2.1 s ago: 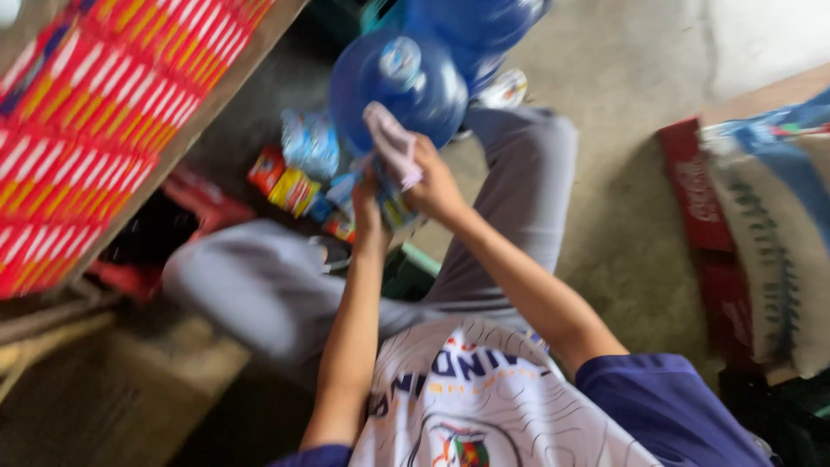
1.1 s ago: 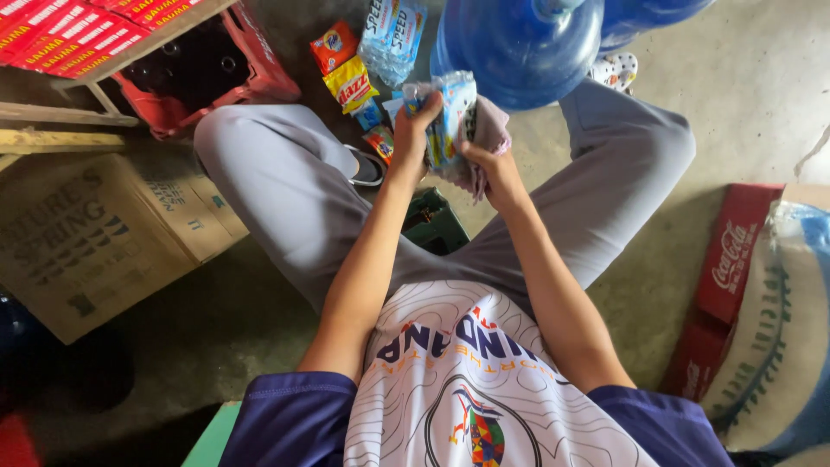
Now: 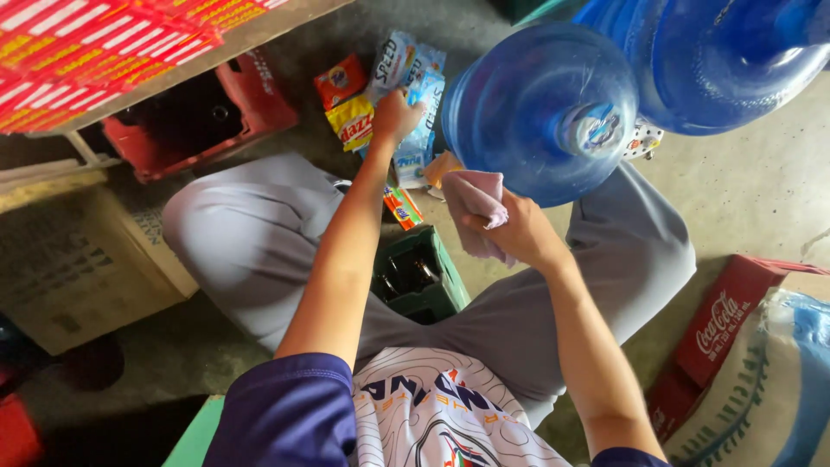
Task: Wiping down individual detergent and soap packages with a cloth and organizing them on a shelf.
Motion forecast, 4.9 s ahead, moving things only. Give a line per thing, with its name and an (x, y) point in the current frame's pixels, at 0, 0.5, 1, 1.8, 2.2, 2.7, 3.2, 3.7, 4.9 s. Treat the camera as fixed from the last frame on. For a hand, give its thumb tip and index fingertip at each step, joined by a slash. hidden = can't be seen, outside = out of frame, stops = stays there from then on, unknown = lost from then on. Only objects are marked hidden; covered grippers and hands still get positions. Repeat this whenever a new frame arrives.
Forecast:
pale pink cleaning cloth: (476, 208) (474, 200) (544, 146) (500, 175) (555, 133) (506, 160) (489, 163) (530, 93) (630, 116)
blue-white Speed detergent bar pack: (420, 104) (423, 69) (413, 109) (492, 123) (495, 152) (497, 96) (504, 102) (505, 159) (510, 169)
left hand: (421, 102)/(409, 94) (424, 86)/(403, 69) (383, 63)/(420, 69) (458, 121)/(513, 110) (468, 109)/(504, 104) (477, 117)/(507, 97) (473, 123)/(503, 110) (496, 123)/(523, 141) (515, 202)/(528, 178)
right hand: (466, 221)/(475, 197) (465, 220)/(474, 193) (539, 168)/(536, 169) (469, 214)/(481, 166) (536, 142)/(539, 118) (484, 194)/(495, 164) (463, 204)/(469, 166) (532, 103)/(528, 84) (694, 101)/(656, 76)

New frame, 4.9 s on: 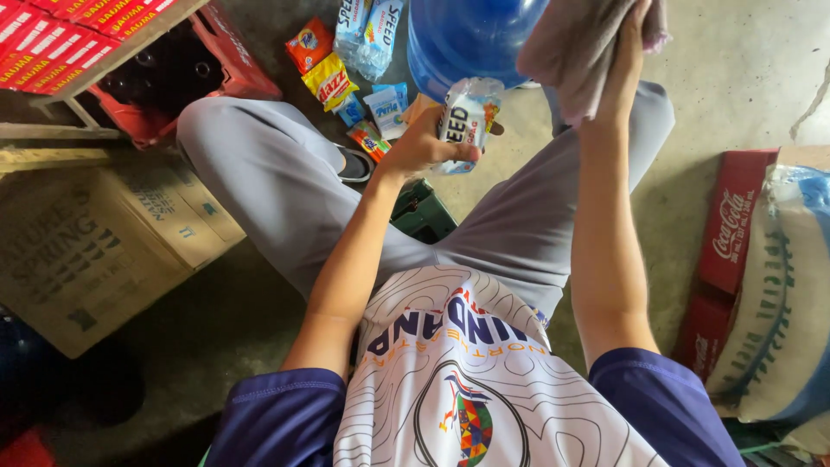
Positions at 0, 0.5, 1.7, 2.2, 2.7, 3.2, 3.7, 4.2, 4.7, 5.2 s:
pale pink cleaning cloth: (584, 45) (470, 99) (473, 148) (479, 159) (502, 117) (443, 107) (488, 159) (484, 163) (477, 177) (483, 164)
blue-white Speed detergent bar pack: (466, 123) (459, 150) (453, 83) (454, 87) (434, 92) (425, 107) (383, 97) (331, 40) (343, 21) (349, 18)
left hand: (476, 155)/(488, 129) (450, 120)/(460, 128) (458, 76)/(468, 57) (446, 73)/(464, 70) (387, 63)/(429, 53) (427, 88)/(465, 86) (361, 82)/(376, 64) (350, 29)/(321, 14) (362, 29)/outside (358, 20)/outside
right hand: (643, 13)/outside (453, 97)/(452, 88) (477, 123)/(466, 115) (481, 125)/(474, 110) (504, 124)/(494, 104) (440, 125)/(445, 88) (491, 159)/(494, 168) (477, 168)/(474, 155) (477, 187)/(453, 158) (482, 180)/(470, 157)

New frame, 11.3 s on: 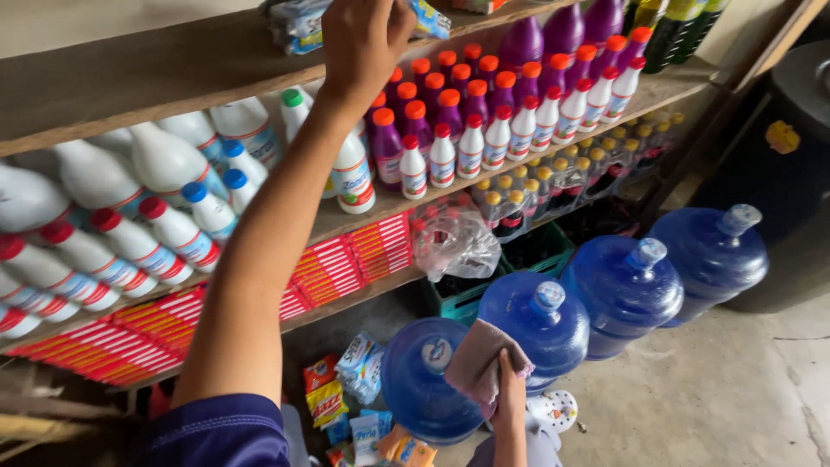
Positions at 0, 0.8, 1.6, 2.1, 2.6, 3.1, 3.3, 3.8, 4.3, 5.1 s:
pale pink cleaning cloth: (485, 363) (415, 367) (407, 347) (385, 383) (437, 387) (409, 359) (392, 373) (400, 356) (412, 404) (408, 397)
blue-white Speed detergent bar pack: (423, 18) (375, 350) (398, 380) (402, 339) (415, 376) (402, 351) (392, 331) (402, 329) (382, 338) (392, 346)
left hand: (391, 8)/(384, 12) (357, 326)/(361, 328) (395, 365)/(410, 348) (385, 350)/(406, 349) (403, 361)/(418, 372) (395, 349)/(402, 330) (373, 338)/(415, 339) (393, 355)/(416, 347) (357, 330)/(390, 325) (392, 365)/(394, 344)
right hand: (505, 351)/(498, 344) (427, 362)/(417, 350) (393, 375)/(390, 340) (379, 396)/(377, 361) (439, 362)/(430, 352) (402, 377)/(409, 352) (381, 391)/(382, 357) (388, 375)/(390, 345) (419, 409)/(415, 401) (421, 379)/(422, 370)

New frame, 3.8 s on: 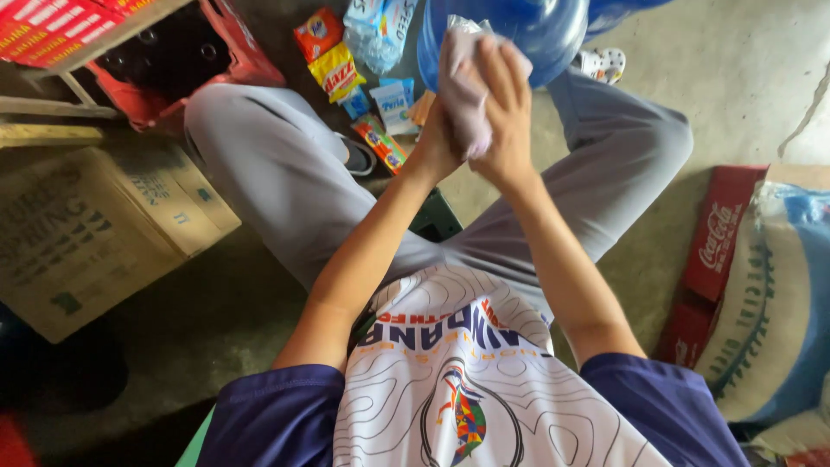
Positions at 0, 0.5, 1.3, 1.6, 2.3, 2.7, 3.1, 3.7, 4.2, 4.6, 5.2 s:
pale pink cleaning cloth: (475, 86) (476, 149) (487, 142) (538, 63) (522, 127) (476, 152) (522, 123) (494, 147) (484, 154) (457, 149) (449, 159)
blue-white Speed detergent bar pack: (464, 42) (428, 64) (452, 73) (456, 98) (434, 73) (448, 98) (428, 111) (344, 25) (388, 25) (384, 85) (380, 148)
left hand: (455, 87)/(486, 71) (393, 55)/(435, 42) (456, 102)/(453, 70) (439, 77)/(482, 64) (399, 52)/(443, 48) (418, 68)/(461, 61) (419, 97)/(436, 87) (359, 51)/(348, 42) (402, 57)/(400, 42) (410, 87)/(393, 96) (384, 143)/(376, 144)
right hand: (455, 117)/(459, 69) (486, 153)/(479, 144) (507, 115)/(504, 102) (524, 80)/(529, 54) (524, 141)/(525, 123) (472, 158)/(469, 140) (530, 112)/(530, 104) (494, 146)/(496, 131) (483, 163)/(484, 142) (458, 163)/(456, 143) (461, 173)/(452, 146)

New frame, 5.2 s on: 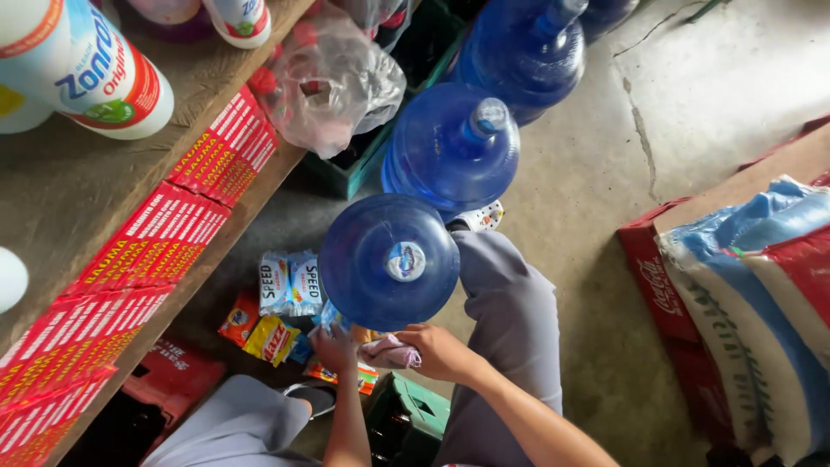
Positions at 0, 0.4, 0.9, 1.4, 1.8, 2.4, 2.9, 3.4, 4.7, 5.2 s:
pale pink cleaning cloth: (390, 352) (389, 368) (373, 368) (362, 375) (368, 384) (369, 363) (395, 376) (400, 408) (391, 382) (385, 371)
blue-white Speed detergent bar pack: (329, 324) (335, 365) (373, 351) (355, 366) (360, 368) (349, 359) (316, 274) (324, 298) stops
left hand: (332, 319)/(325, 320) (307, 336)/(301, 324) (344, 321)/(337, 298) (338, 322)/(334, 305) (331, 330)/(325, 306) (339, 324)/(317, 311) (334, 275)/(300, 262) (334, 260)/(291, 246) unknown
right hand: (404, 361)/(389, 339) (393, 376)/(381, 360) (379, 367)/(380, 353) (374, 380)/(371, 369) (374, 395)/(366, 379) (374, 372)/(378, 364) (405, 376)/(403, 369) (418, 411)/(409, 401) (392, 382)/(395, 373) (384, 369)/(386, 360)

